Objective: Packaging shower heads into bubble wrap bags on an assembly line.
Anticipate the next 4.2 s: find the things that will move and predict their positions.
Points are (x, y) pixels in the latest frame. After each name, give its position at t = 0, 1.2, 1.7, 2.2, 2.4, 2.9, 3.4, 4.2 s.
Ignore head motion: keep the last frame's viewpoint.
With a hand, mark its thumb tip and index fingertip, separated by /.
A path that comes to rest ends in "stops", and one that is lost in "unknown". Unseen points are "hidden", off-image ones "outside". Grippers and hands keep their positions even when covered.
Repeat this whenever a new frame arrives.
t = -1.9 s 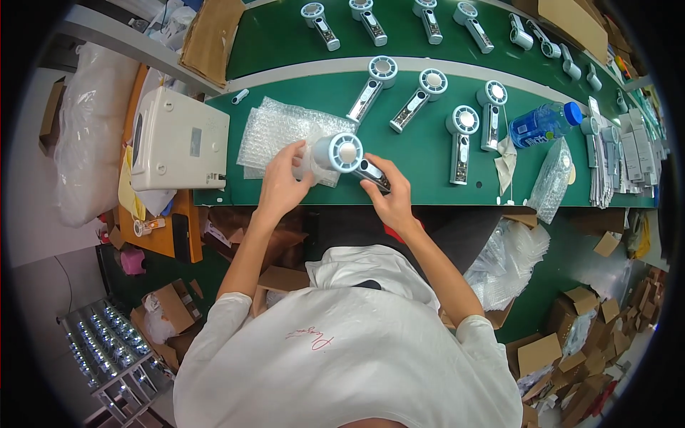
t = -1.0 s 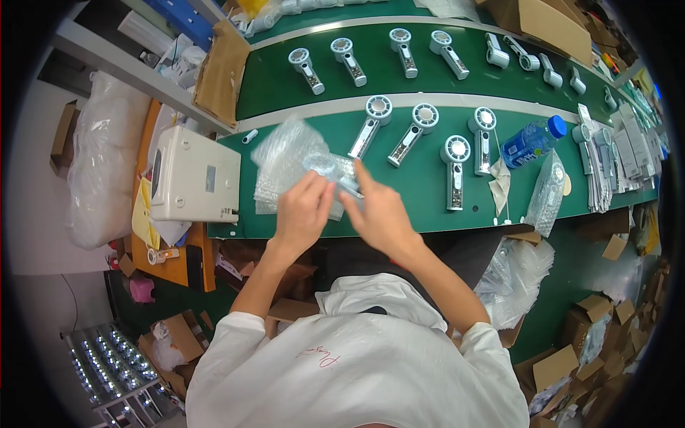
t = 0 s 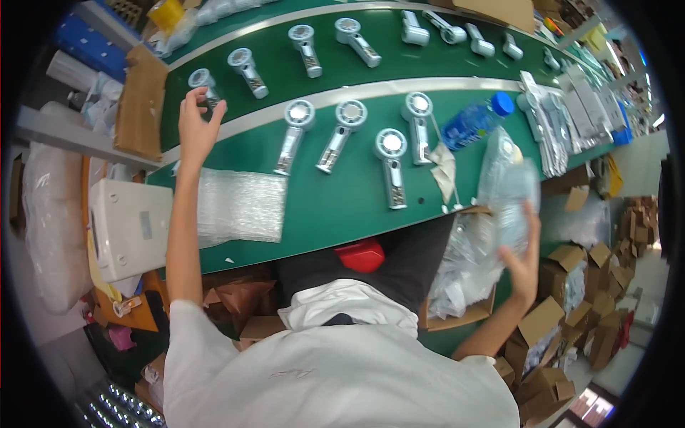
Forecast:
light blue shower head: (514, 214) (528, 157) stops
light blue shower head: (204, 89) (293, 234) (395, 265) (338, 236) (322, 241) (323, 240) (266, 231) (350, 234)
bubble wrap bag: (514, 205) (528, 157) stops
bubble wrap bag: (242, 205) (242, 205) (240, 200) (241, 194) (238, 193) (246, 194) (236, 203) (331, 205)
left hand: (224, 109)/(208, 98) (331, 272)/(312, 234) (266, 215)/(255, 215) (258, 222)/(256, 210) (255, 222)/(254, 208) (259, 225)/(260, 219) (246, 211)/(248, 214) (279, 170)/(282, 180)
right hand: (499, 248)/(518, 206) (411, 254)/(417, 219) (383, 296)/(352, 246) (356, 265)/(356, 230) (348, 266)/(345, 236) (337, 266)/(338, 236) (297, 240)/(290, 219) (372, 245)/(329, 215)

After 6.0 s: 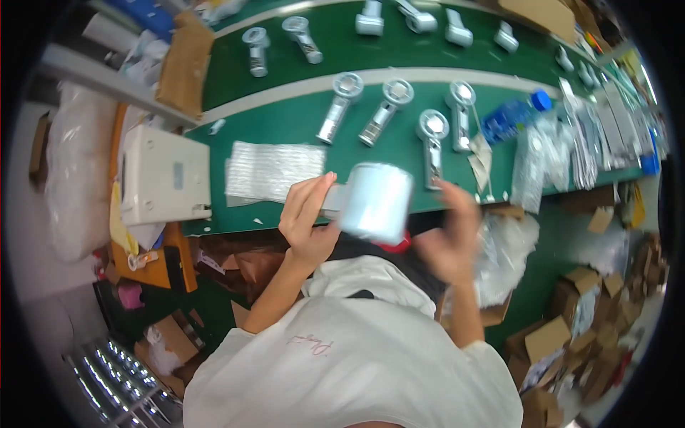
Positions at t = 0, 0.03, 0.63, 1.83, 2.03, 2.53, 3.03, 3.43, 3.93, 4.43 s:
light blue shower head: (369, 201) (385, 199) (411, 194) (308, 186) (299, 188) (352, 167) (396, 191) (562, 236) (572, 157) (570, 162)
light blue shower head: (256, 50) (256, 50) (256, 50) (256, 50) (256, 50) (256, 50) (256, 50) (224, 52) (257, 76) (300, 94)
bubble wrap bag: (275, 172) (275, 172) (279, 175) (279, 175) (275, 175) (313, 121) (382, 184) (563, 230) (572, 155) (569, 159)
left hand: (348, 202)/(334, 175) (358, 206)/(345, 179) (296, 190)/(285, 185) (277, 184)/(279, 187) (272, 182)/(274, 189) (327, 187)/(322, 190) (434, 273)/(423, 266) (235, 55)/(219, 46) (258, 100)/(248, 91) (273, 76)/(252, 73)
right hand: (468, 221)/(484, 192) (423, 234)/(445, 193) (389, 230)/(406, 193) (326, 207)/(325, 184) (318, 205)/(318, 182) (370, 167)/(360, 158) (484, 198)/(425, 183) (554, 256)/(571, 217) (566, 175)/(574, 163) (568, 186)/(580, 177)

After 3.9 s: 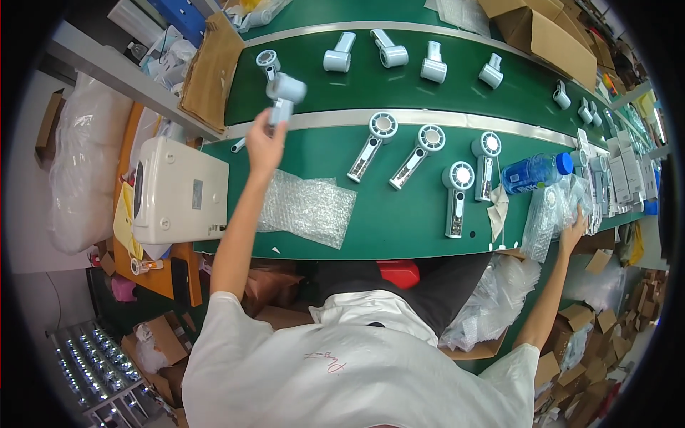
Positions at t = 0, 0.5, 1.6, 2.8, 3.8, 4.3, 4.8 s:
light blue shower head: (284, 98) (327, 124) stops
light blue shower head: (269, 64) (269, 64) (383, 242) (419, 261) (355, 226) (458, 278) (484, 296)
bubble wrap bag: (307, 209) (307, 209) (307, 209) (305, 211) (313, 207) (415, 260) (483, 285)
left hand: (281, 123)/(271, 111) (299, 99)/(276, 92) (361, 255)/(353, 224) (327, 232)/(324, 232) (329, 226)/(329, 232) (392, 226)/(385, 230) (414, 311)/(419, 305)
right hand: (570, 218)/(579, 206) (571, 229)/(582, 221) (575, 243)/(588, 240) (400, 282)/(404, 254) (361, 239)/(366, 207) (475, 332)/(440, 307) (477, 315)/(474, 289)

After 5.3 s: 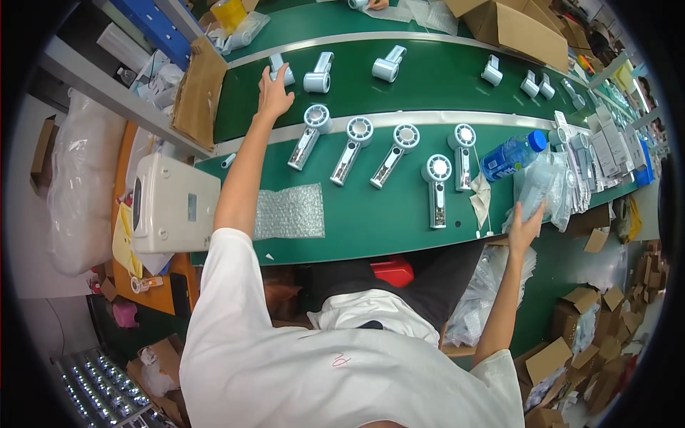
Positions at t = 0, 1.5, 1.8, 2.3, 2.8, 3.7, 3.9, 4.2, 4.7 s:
light blue shower head: (537, 187) (529, 204) stops
light blue shower head: (280, 71) (388, 297) (384, 284) (401, 273) (376, 235) (310, 224) (335, 221) (378, 235) (541, 289)
bubble wrap bag: (538, 184) (529, 204) stops
bubble wrap bag: (289, 212) (289, 212) (289, 212) (278, 214) (276, 215) (274, 218) (304, 207) (332, 220) (431, 265)
bubble-wrapped shower head: (519, 198) (519, 198) (519, 198) (519, 198) (519, 198) (519, 198) (519, 198) (519, 198) (509, 181)
left hand: (287, 89)/(282, 70) (367, 326)/(376, 247) unknown
right hand: (521, 208)/(541, 202) (388, 337)/(393, 264) (385, 314)/(402, 252) (425, 279)/(381, 283) (396, 254)/(385, 231) (329, 235)/(315, 211) (333, 227)/(335, 202) (370, 273)/(352, 235) (496, 216)/(501, 219)

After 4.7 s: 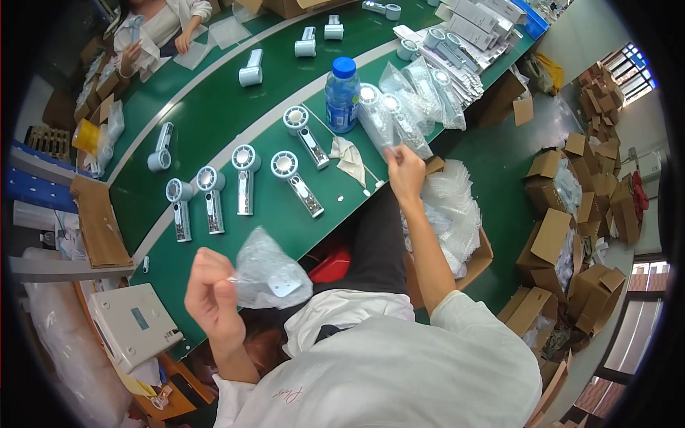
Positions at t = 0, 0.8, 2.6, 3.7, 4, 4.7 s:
light blue shower head: (275, 278) (317, 288) hidden hidden hidden hidden
bubble wrap bag: (268, 273) (315, 289) hidden hidden hidden hidden
bubble-wrapped shower head: (377, 120) (403, 108) hidden hidden hidden hidden
left hand: (230, 278)/(232, 285) (352, 251)/(333, 251) (357, 417)/(358, 418) (418, 191)/(429, 175) (422, 116)/(433, 106) (460, 89)/(467, 69)
right hand: (384, 160)/(391, 158) (441, 100)/(442, 95) (378, 116)/(384, 94) (427, 106)/(429, 107) (446, 107)/(453, 102) (482, 68)/(480, 61)

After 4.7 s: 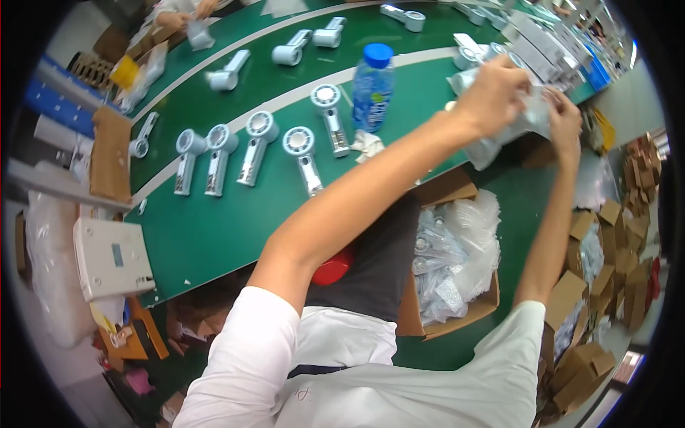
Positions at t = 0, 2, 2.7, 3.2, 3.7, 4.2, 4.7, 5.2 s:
light blue shower head: (228, 71) (228, 71) (228, 71) (228, 71) (228, 71) (228, 71) (182, 102) (115, 154)
white cleaning cloth: (367, 144) (367, 144) (367, 144) (380, 154) (432, 109) (458, 85) (458, 85) hidden
blue drink bottle: (372, 89) (372, 89) (372, 89) (372, 89) (372, 89) (380, 88) (420, 74) (420, 74)
left hand: (516, 108)/(528, 87) (250, 351)/(243, 347) (269, 399)/(271, 402) (278, 381)/(282, 380) (231, 335)/(227, 329) (183, 196)/(177, 186) (183, 116)/(167, 111) (105, 135)/(97, 133)
right hand: (544, 96)/(543, 89) (555, 152)/(542, 122) (242, 332)/(230, 330) (400, 144)/(402, 131) (432, 108)/(440, 104) (368, 112)/(384, 78) (431, 101)/(460, 89) (474, 280)/(484, 278)

